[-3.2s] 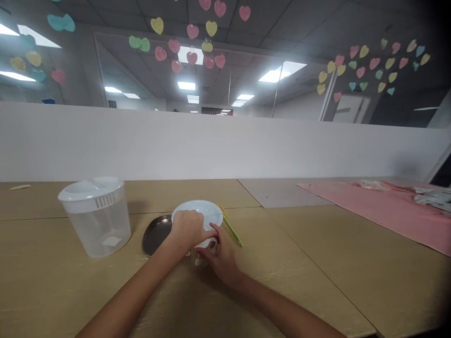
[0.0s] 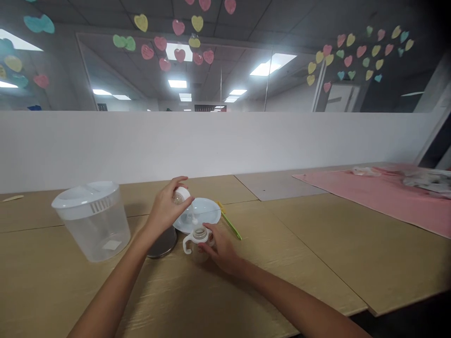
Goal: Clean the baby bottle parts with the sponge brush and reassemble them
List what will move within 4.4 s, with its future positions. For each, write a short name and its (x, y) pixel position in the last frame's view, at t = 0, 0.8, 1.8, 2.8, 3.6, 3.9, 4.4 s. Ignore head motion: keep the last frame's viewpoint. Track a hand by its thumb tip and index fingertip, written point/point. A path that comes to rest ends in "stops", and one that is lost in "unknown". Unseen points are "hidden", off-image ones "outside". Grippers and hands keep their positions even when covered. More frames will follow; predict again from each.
white screw collar ring: (182, 195) (195, 215) (217, 227) (219, 225) (214, 225) (217, 228) (218, 227)
clear silicone nipple: (178, 197) hidden (209, 227) hidden (207, 225) stops
left hand: (191, 197)/(188, 179) (200, 219)/(201, 204) (221, 236)/(225, 213) (213, 222)/(221, 209) (210, 220)/(222, 215) (210, 222)/(222, 219) (207, 225)/(220, 215)
right hand: (200, 243)/(201, 225) (200, 243)/(200, 226) (211, 236)/(217, 220) (213, 231)/(218, 216) (210, 236)/(213, 215) (211, 240)/(215, 216) (214, 238)/(216, 216)

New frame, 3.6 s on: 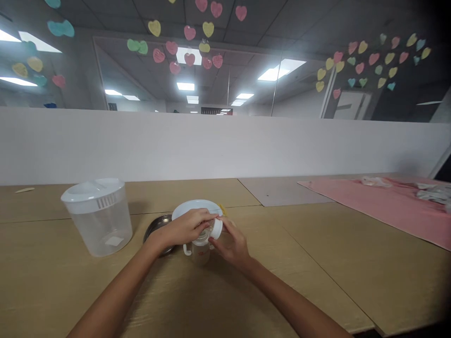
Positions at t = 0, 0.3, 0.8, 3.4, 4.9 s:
translucent plastic pitcher: (100, 217) (100, 217) (100, 217) (111, 213) hidden
white screw collar ring: (216, 228) (219, 231) (220, 231) (200, 224) (200, 224)
left hand: (213, 223)/(225, 219) (213, 225)/(225, 223) (209, 228)/(222, 219) (88, 185)/(86, 192) unknown
right hand: (212, 239)/(216, 218) (213, 243)/(218, 219) (216, 241)/(219, 219) (217, 220)/(215, 221) (217, 223)/(214, 228)

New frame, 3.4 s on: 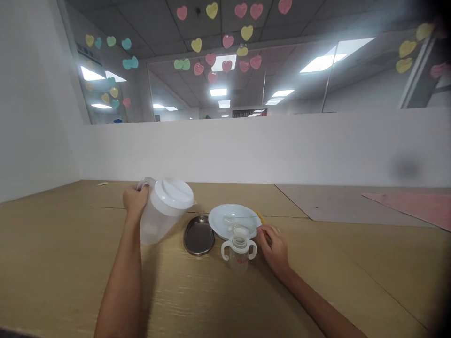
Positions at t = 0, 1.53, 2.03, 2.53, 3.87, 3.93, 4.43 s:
yellow sponge brush with green handle: (261, 219) (261, 219) (261, 219) (261, 219) (263, 230) stops
right hand: (259, 230)/(256, 231) (259, 233)/(255, 238) (259, 233)/(255, 238) (259, 233)/(255, 239) (267, 242)/(266, 237) stops

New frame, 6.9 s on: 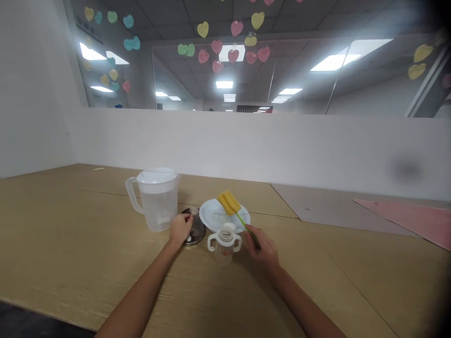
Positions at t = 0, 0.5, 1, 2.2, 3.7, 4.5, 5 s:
yellow sponge brush with green handle: (238, 214) (242, 214) (245, 213) (226, 222) (239, 215) (243, 213) (234, 218)
clear bottle cap: (218, 217) (218, 217) (219, 216) (200, 211) (192, 218) (187, 217) (187, 217)
clear silicone nipple: hidden hidden hidden hidden hidden (217, 205) (209, 215)
left hand: (193, 215)/(193, 219) (199, 209)/(201, 208) (220, 218)/(218, 209) (199, 217)/(200, 206) (192, 218)/(199, 208) (222, 212)/(218, 204) (209, 216)/(206, 219)
right hand: (249, 234)/(245, 225) (250, 231)/(249, 224) (251, 230)/(250, 224) (248, 238)/(237, 231) (255, 231)/(246, 225) (257, 230)/(249, 223) (254, 234)/(243, 227)

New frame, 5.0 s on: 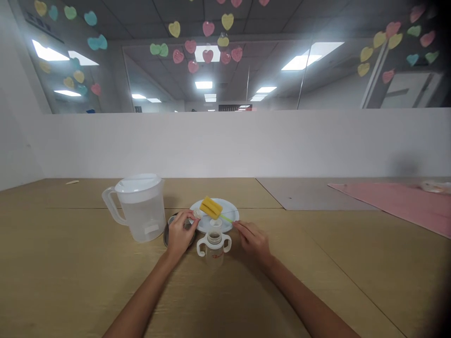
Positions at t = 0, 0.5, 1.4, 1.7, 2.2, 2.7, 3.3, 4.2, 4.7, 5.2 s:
yellow sponge brush with green handle: (222, 216) (220, 216) (217, 219) (222, 211) (225, 213) (224, 213) (224, 214) (230, 208) (220, 222) (219, 219)
white screw collar ring: (216, 223) (216, 223) (216, 223) (216, 223) (216, 223) (216, 223) (216, 223) (204, 212) (194, 211) (189, 213)
clear silicone nipple: (197, 216) (199, 218) (198, 217) (197, 219) (182, 219) (180, 225) (176, 225) (172, 236) (172, 236) hidden
left hand: (197, 218)/(194, 221) (196, 220)/(197, 222) (195, 220)/(199, 220) (196, 220)/(199, 220) (179, 220)/(184, 211) (177, 231)/(184, 218) (171, 230)/(179, 222) (203, 214)/(205, 213) (195, 216)/(192, 203) (194, 218)/(190, 203)
right hand: (242, 229)/(231, 224) (241, 229)/(229, 225) (239, 230)/(227, 225) (242, 228)/(230, 220) (246, 225)/(234, 219) (244, 226)/(233, 221) (243, 226)/(232, 221) (247, 222)/(238, 216) (239, 231)/(231, 225) (237, 231)/(231, 225)

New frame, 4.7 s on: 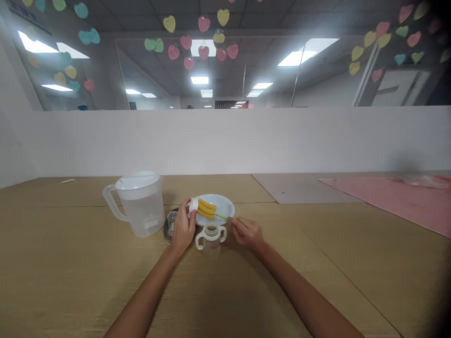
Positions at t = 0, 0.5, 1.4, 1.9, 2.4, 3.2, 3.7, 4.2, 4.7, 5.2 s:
white screw collar ring: (193, 205) (190, 208) (172, 208) (172, 214) (175, 227) hidden hidden (172, 229) stops
left hand: (194, 210)/(190, 198) (193, 212)/(189, 198) (178, 209)/(171, 200) (176, 217)/(174, 209) (177, 229)/(174, 221) (173, 220)/(173, 222) (179, 213)/(179, 212) (220, 240)/(214, 215) (223, 243)/(218, 223) (226, 247)/(221, 227)

